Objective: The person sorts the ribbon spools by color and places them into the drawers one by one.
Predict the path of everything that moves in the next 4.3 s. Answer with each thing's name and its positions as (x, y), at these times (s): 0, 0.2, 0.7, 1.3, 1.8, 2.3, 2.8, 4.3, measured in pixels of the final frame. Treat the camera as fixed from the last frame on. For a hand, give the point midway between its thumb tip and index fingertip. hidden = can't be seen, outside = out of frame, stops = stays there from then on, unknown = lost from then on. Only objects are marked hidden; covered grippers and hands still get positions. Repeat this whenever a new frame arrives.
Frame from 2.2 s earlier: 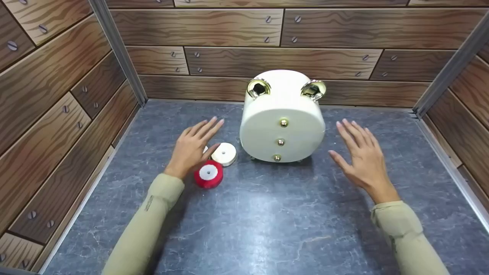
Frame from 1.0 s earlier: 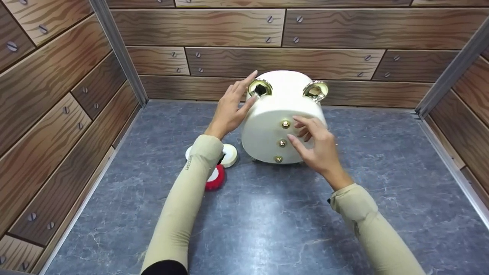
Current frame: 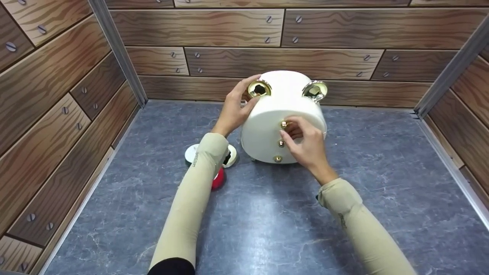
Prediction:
white arched drawer with gold knob: (283, 122) (283, 122) (284, 122) (284, 122) (283, 123) (284, 125) (284, 128) (285, 136)
right hand: (288, 131) (288, 130) (289, 129) (289, 130) (290, 131) (289, 133) (289, 137) (292, 150)

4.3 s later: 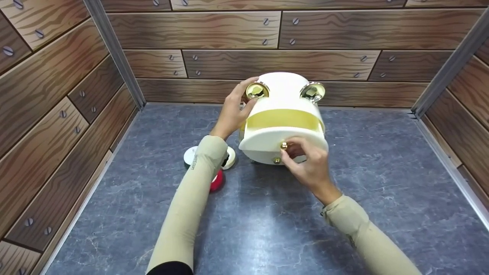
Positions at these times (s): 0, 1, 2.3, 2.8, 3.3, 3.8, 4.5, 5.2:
red ribbon spool: (216, 180) (216, 180) (216, 180) (216, 180) (211, 177) (211, 177) (208, 175) (207, 150)
left hand: (264, 94) (264, 93) (232, 131) (220, 166) (220, 179) (219, 180) (219, 179) (217, 155)

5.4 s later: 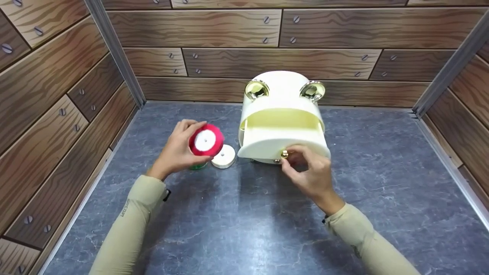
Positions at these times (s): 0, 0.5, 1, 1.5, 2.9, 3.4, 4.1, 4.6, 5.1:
red ribbon spool: (206, 141) (220, 131) (232, 127) (241, 127) (256, 132) (262, 132) stops
left hand: (219, 144) (232, 136) (244, 132) (251, 132) (253, 137) (253, 138) (256, 132) (258, 104) (264, 101)

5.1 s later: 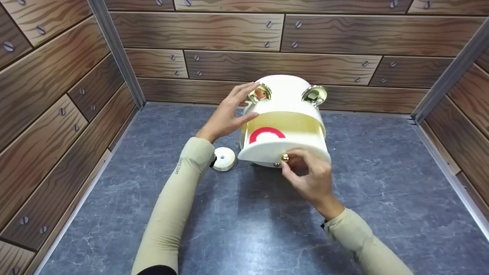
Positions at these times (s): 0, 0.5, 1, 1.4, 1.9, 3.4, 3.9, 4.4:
white arched drawer with gold knob: (284, 147) (284, 147) (284, 146) (283, 143) (283, 140) (284, 127) stops
right hand: (292, 162) (291, 161) (291, 159) (290, 157) (290, 153) (289, 134) stops

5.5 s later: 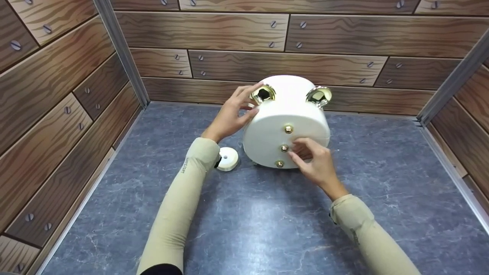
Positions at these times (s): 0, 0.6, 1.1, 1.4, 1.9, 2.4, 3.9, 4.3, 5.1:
white rectangular drawer with gold knob: (283, 147) (284, 147) (283, 146) (283, 147) (283, 147) (285, 149) (288, 160) (288, 163) (290, 166)
right hand: (296, 152) (289, 154) (289, 153) (289, 154) (290, 155) (289, 159) (291, 177) (292, 180) (292, 187)

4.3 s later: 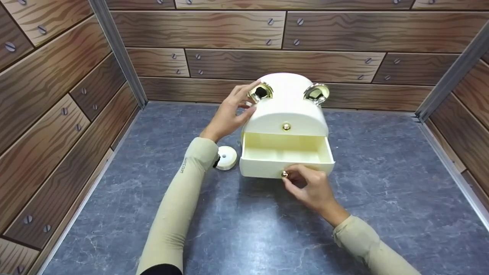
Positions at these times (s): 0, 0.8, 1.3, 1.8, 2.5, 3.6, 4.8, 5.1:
cream white ribbon spool: (226, 158) (226, 158) (226, 158) (226, 158) (226, 158) (226, 158) (220, 142) (226, 142)
left hand: (265, 99) (265, 100) (265, 100) (252, 107) (229, 160) (233, 162) (228, 149) (236, 147)

